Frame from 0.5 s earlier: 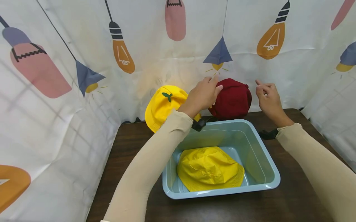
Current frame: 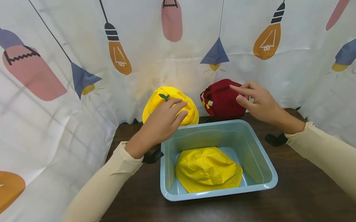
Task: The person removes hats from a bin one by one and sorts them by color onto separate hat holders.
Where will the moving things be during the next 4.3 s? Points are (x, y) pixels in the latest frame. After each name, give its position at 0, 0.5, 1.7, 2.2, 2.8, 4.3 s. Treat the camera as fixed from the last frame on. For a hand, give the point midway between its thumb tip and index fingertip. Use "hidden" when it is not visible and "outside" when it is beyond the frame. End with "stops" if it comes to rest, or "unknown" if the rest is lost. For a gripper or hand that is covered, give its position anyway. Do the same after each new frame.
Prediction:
plain yellow bucket hat: (207, 169) (207, 169) (207, 170) (208, 168) (208, 147) (166, 80)
left hand: (183, 108) (160, 136) (159, 146) stops
right hand: (229, 92) (198, 138) (197, 169) (201, 159) (206, 127) (152, 52)

